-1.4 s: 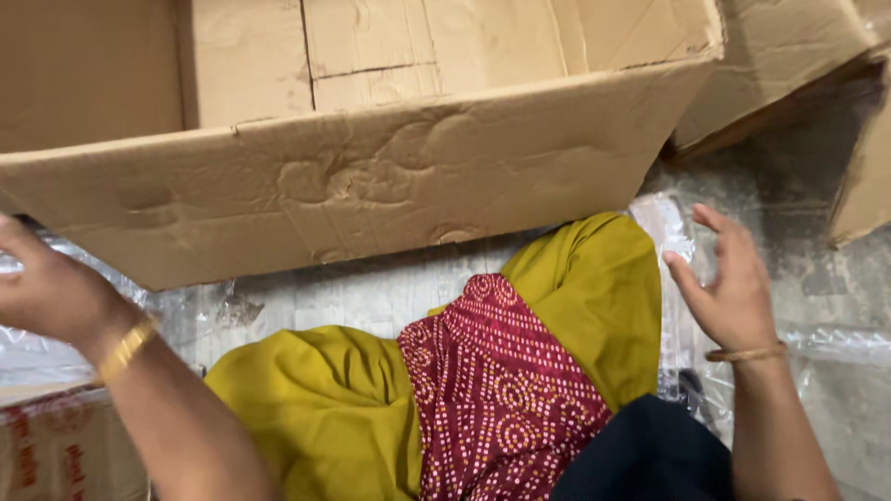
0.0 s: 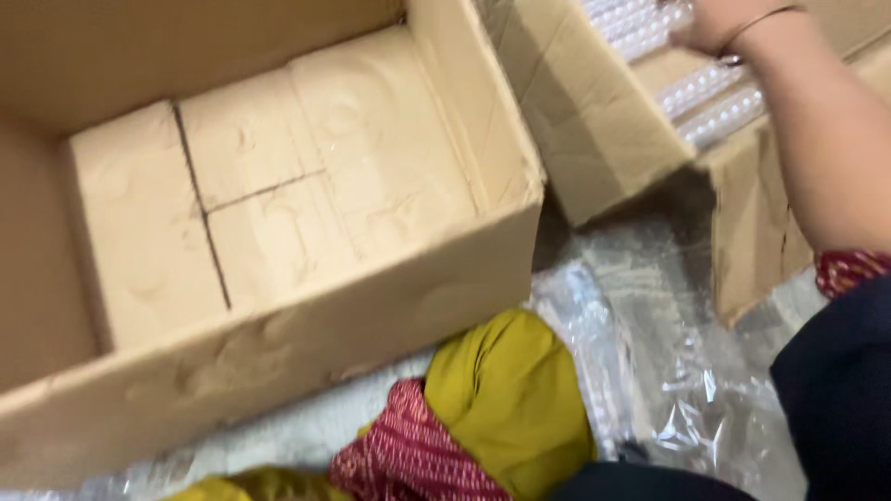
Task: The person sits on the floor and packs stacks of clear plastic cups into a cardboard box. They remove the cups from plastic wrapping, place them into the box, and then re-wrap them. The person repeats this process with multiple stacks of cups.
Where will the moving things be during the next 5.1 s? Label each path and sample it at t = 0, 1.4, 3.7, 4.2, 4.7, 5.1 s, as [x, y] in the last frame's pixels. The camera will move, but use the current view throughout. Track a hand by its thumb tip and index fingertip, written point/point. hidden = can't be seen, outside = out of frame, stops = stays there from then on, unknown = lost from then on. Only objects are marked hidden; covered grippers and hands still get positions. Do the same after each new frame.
cardboard box filled with cup stacks: [696, 118] [696, 118] [696, 118] [696, 118] [696, 118] outside
stack of clear plastic cups: [647, 31] [367, 208] [391, 166] stops
stack of clear plastic cups: hidden hidden hidden hidden [250, 94] [154, 130]
left hand: [469, 483]/[487, 406] [415, 278]/[335, 171] [373, 273]/[338, 237] [373, 140]/[343, 81] [279, 248]/[211, 193] [240, 248]/[168, 234]
right hand: [681, 40]/[662, 11] [393, 157]/[284, 143] [588, 102]/[557, 57] unknown

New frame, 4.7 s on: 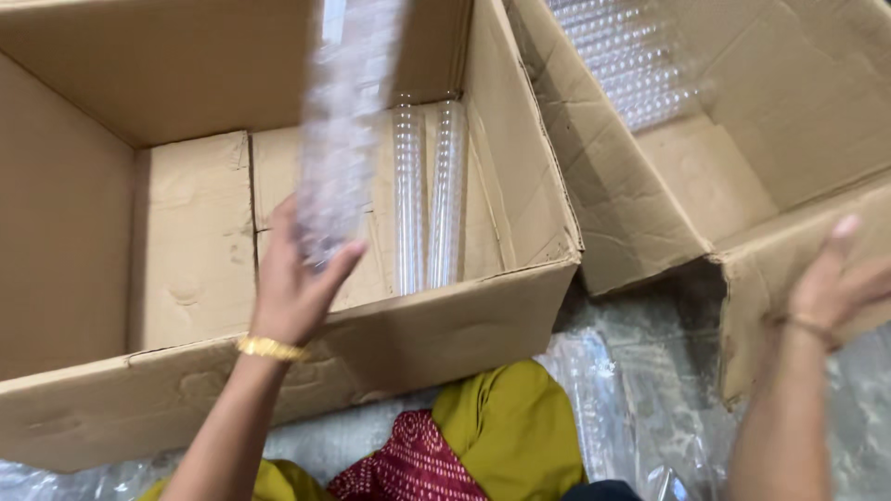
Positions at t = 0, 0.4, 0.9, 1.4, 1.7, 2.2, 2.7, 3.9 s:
large open cardboard box: [278, 230] [278, 230] [278, 230] [278, 230] [278, 230] [280, 223] [360, 259] [312, 316]
cardboard box filled with cup stacks: [724, 153] [705, 88] [671, 23] [640, 1] [646, 47] [646, 47] hidden hidden
stack of clear plastic cups: [345, 118] [254, 134] [288, 130] [304, 130] [330, 128] [355, 180] stops
left hand: [367, 244]/[316, 189] [322, 242]/[261, 219] [334, 246]/[271, 218] [341, 239]/[278, 209] [350, 230]/[312, 219] [359, 259]/[331, 210] [332, 342]/[327, 308] [356, 327]/[345, 289]
right hand: [835, 223]/outside [755, 159]/[769, 179] [662, 46]/[694, 89] [612, 5]/[644, 27] [558, 99]/[572, 68] [478, 284]/[482, 259] [521, 300]/[534, 272] [467, 342]/[465, 302]

